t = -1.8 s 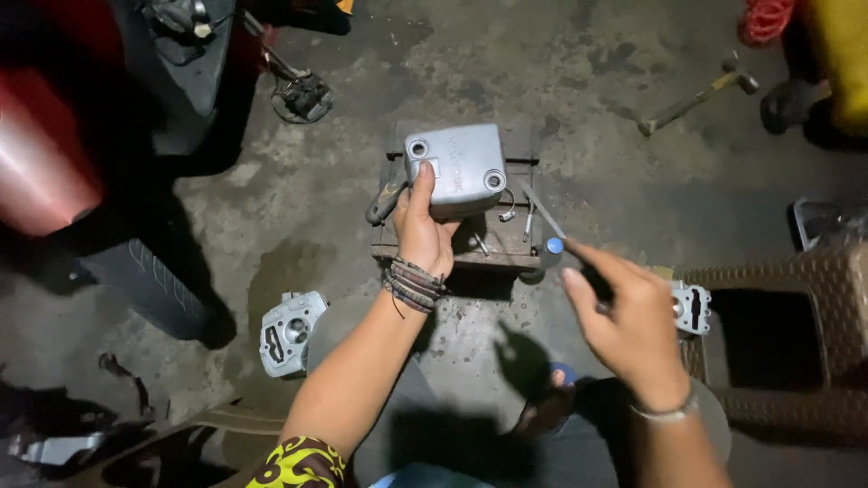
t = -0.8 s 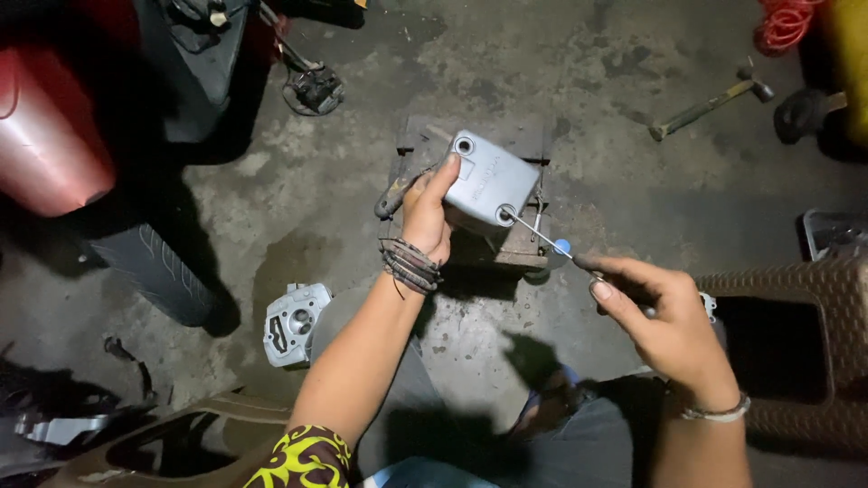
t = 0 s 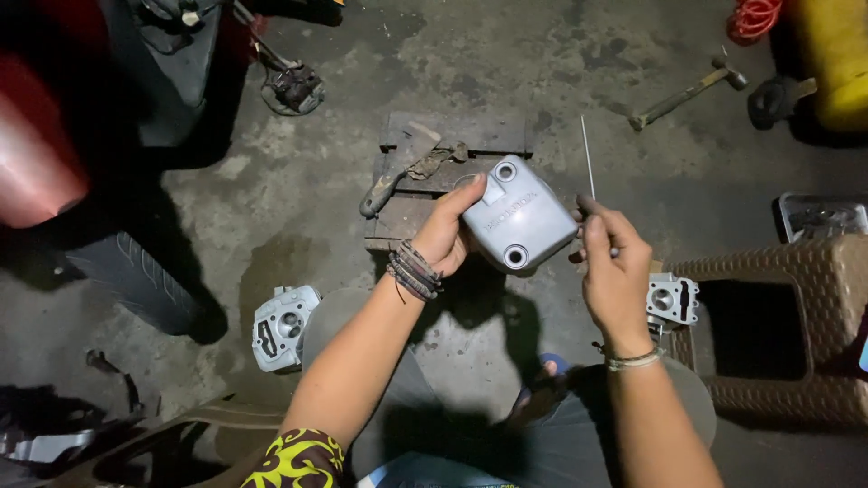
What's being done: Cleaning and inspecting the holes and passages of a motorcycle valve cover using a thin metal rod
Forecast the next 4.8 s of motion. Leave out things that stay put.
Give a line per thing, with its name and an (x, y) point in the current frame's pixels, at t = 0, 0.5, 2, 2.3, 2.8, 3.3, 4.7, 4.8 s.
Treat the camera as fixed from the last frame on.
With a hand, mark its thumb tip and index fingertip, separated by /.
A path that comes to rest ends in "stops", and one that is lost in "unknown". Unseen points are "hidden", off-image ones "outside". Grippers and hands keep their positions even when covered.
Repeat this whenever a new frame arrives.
silver Honda valve cover: (519, 214) (544, 205) (417, 160) (444, 172) (451, 177) (463, 187) (490, 188) (493, 191)
thin metal rod tool with dark handle: (593, 201) (598, 193) (496, 268) (503, 270) (517, 262) (527, 259) (533, 260) (547, 248)
left hand: (484, 174)/(494, 185) (478, 175)/(510, 182) (373, 155)/(391, 151) (393, 152)/(419, 155) (397, 152)/(430, 146) (416, 156)/(450, 155) (446, 157)/(473, 157) (448, 160)/(472, 160)
right hand: (592, 216)/(581, 203) (618, 208)/(602, 187) (502, 315)/(491, 278) (519, 310)/(495, 280) (534, 302)/(511, 273) (554, 291)/(528, 270) (565, 277)/(534, 276) (574, 269)/(546, 265)

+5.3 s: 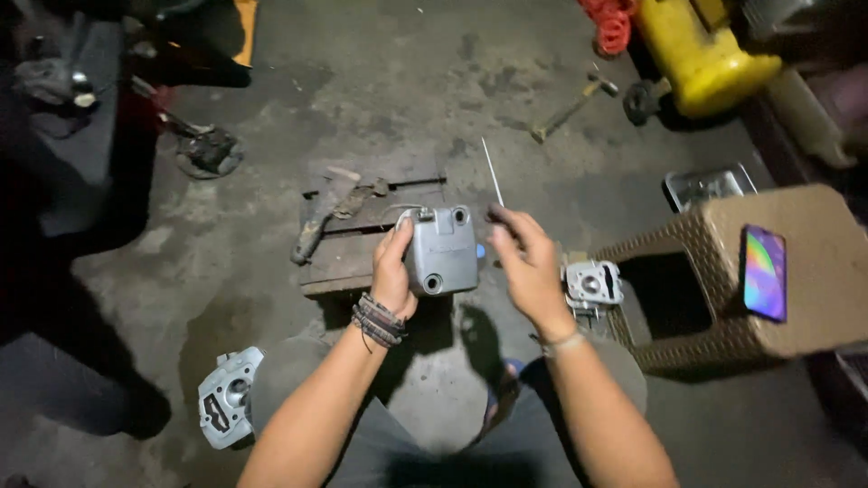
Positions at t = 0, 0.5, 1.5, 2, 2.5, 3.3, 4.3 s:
silver Honda valve cover: (442, 249) (463, 260) (421, 219) (408, 216) (411, 221) (405, 224) (397, 212)
thin metal rod tool with dark handle: (500, 205) (498, 213) (481, 202) (442, 236) (441, 243) (448, 240) (451, 248)
left hand: (409, 216)/(420, 223) (434, 229)/(447, 231) (438, 229)/(405, 220) (412, 216)/(386, 215) (407, 217)/(388, 216) (406, 218)/(384, 218) (419, 237)/(394, 221)
right hand: (497, 230)/(489, 212) (497, 226)/(491, 215) (452, 282)/(481, 207) (444, 294)/(444, 239) (433, 294)/(440, 244) (445, 288)/(448, 238) (455, 298)/(452, 255)

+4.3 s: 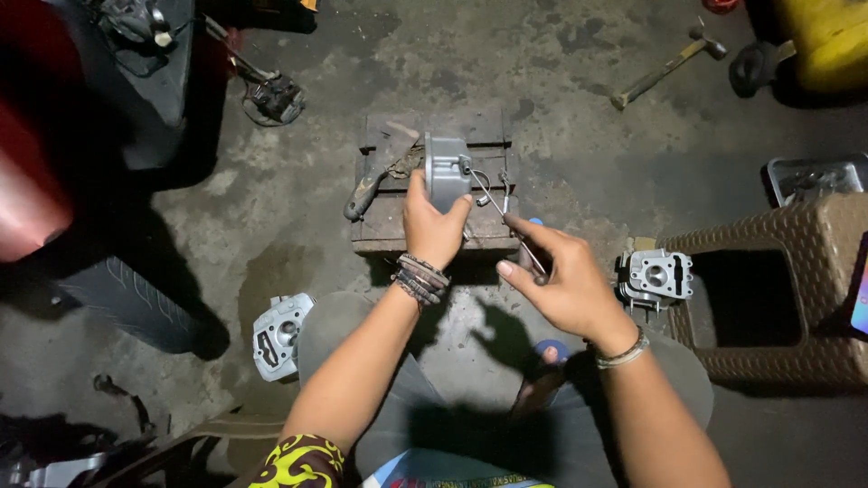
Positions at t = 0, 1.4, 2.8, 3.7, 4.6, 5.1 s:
silver Honda valve cover: (448, 171) (448, 167) (454, 197) (438, 175) (453, 177) (457, 167)
thin metal rod tool with dark handle: (505, 216) (514, 221) (518, 222) (510, 216) (507, 220) (519, 242)
left hand: (469, 200)/(443, 180) (466, 198)/(443, 181) (469, 200)/(450, 182) (457, 202)/(431, 181) (473, 208)/(453, 193) (483, 207)/(464, 196)
right hand: (503, 270)/(505, 223) (548, 225)/(517, 211) (525, 257)/(520, 224) (545, 234)/(521, 216) (509, 261)/(510, 231) (509, 264)/(526, 251)

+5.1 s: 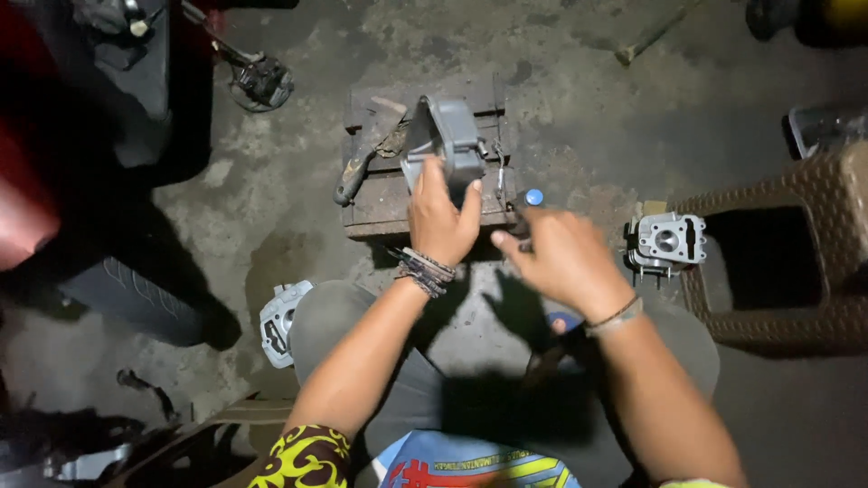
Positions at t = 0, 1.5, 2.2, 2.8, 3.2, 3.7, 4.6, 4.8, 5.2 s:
silver Honda valve cover: (445, 141) (443, 171) (450, 164) (442, 170) (448, 163) (432, 154) (448, 177) stops
thin metal rod tool with dark handle: (515, 217) (532, 197) (515, 202) (523, 202) (517, 195) (538, 194) (515, 204) stops
left hand: (476, 182)/(455, 172) (463, 181)/(436, 163) (467, 190)/(443, 173) (461, 183)/(437, 168) (466, 188)/(439, 169) (452, 181)/(424, 161) (460, 191)/(439, 180) stops
right hand: (505, 241)/(524, 225) (543, 226)/(539, 203) (524, 230)/(524, 209) (539, 229)/(530, 207) (537, 214)/(526, 199) (526, 225)/(540, 201) (529, 223)/(522, 207) stops

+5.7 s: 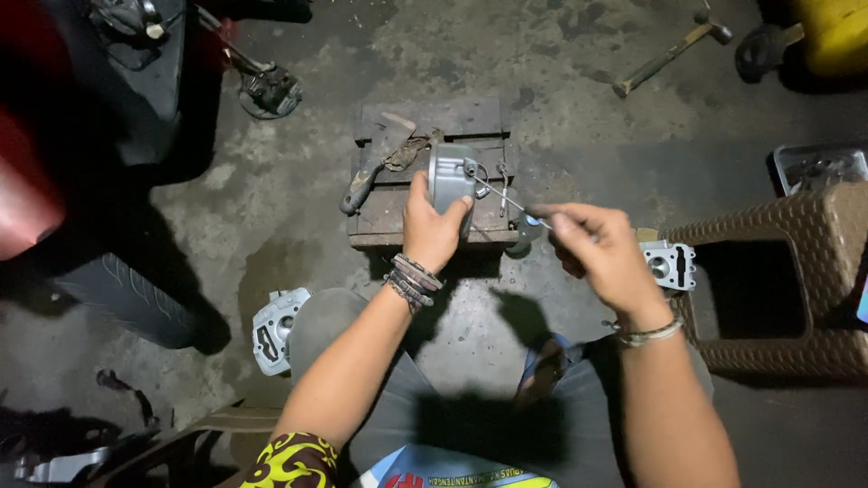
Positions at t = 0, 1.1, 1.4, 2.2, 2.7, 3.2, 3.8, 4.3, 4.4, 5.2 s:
silver Honda valve cover: (453, 180) (448, 171) (457, 173) (443, 178) (454, 181) (459, 187) (456, 183) (444, 178) (444, 178) (430, 166)
thin metal rod tool with dark handle: (528, 211) (508, 214) (517, 216) (527, 216) (525, 217) (532, 217) (527, 215) (526, 213) (515, 214) (542, 208)
left hand: (469, 201)/(445, 185) (475, 198)/(461, 183) (475, 200)/(463, 186) (451, 189)/(435, 172) (462, 199)/(446, 183) (464, 202)/(451, 187) (462, 199)/(446, 183) (459, 195)/(439, 183) (459, 195)/(439, 183) (446, 189)/(427, 179)
right hand: (560, 217)/(537, 211) (514, 243)/(509, 223) (517, 246)/(523, 226) (543, 245)/(531, 224) (538, 247)/(530, 227) (550, 241)/(539, 225) (539, 236)/(535, 220) (548, 232)/(535, 213) (535, 236)/(522, 220) (534, 232)/(546, 217)

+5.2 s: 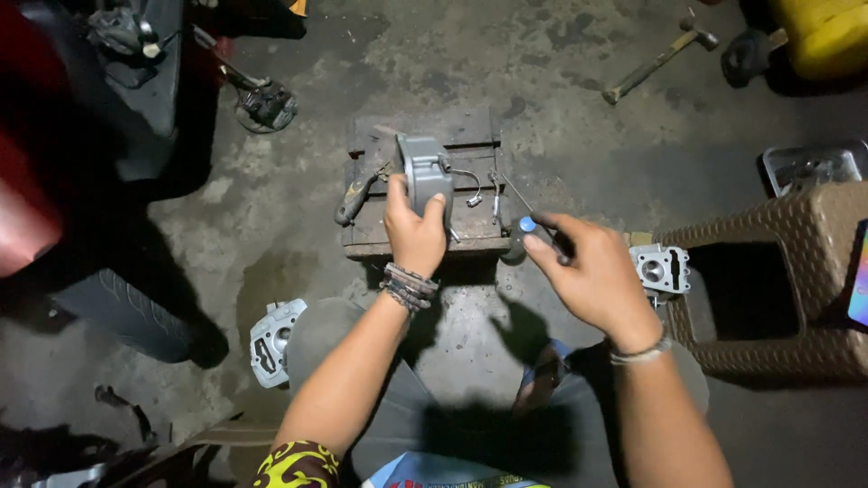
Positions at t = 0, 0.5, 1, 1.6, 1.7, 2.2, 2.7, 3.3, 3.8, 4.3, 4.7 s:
silver Honda valve cover: (425, 175) (445, 183) (438, 193) (458, 199) (436, 194) (424, 185) (424, 188) (422, 186) (425, 190) (432, 192) (440, 197)
thin metal rod tool with dark handle: (534, 214) (523, 217) (533, 202) (532, 200) (527, 216) (564, 223) (562, 208) (573, 193) (560, 203) (569, 201) (548, 244)
left hand: (441, 197)/(422, 187) (450, 203)/(434, 194) (436, 187)/(428, 187) (456, 197)/(429, 216) (475, 210)/(435, 228) (457, 198)/(426, 221) (464, 203)/(427, 222) (461, 200)/(424, 218) (467, 203)/(429, 220) (471, 205)/(434, 221) (477, 210)/(440, 225)
right hand: (527, 237)/(539, 223) (535, 254)/(528, 227) (528, 254)/(535, 212) (525, 253)/(536, 202) (526, 275)/(529, 220) (566, 288)/(572, 226) (579, 227)/(566, 208) (599, 229)/(578, 197) (587, 220)/(566, 208) (582, 218)/(566, 212) (555, 222)/(553, 213)

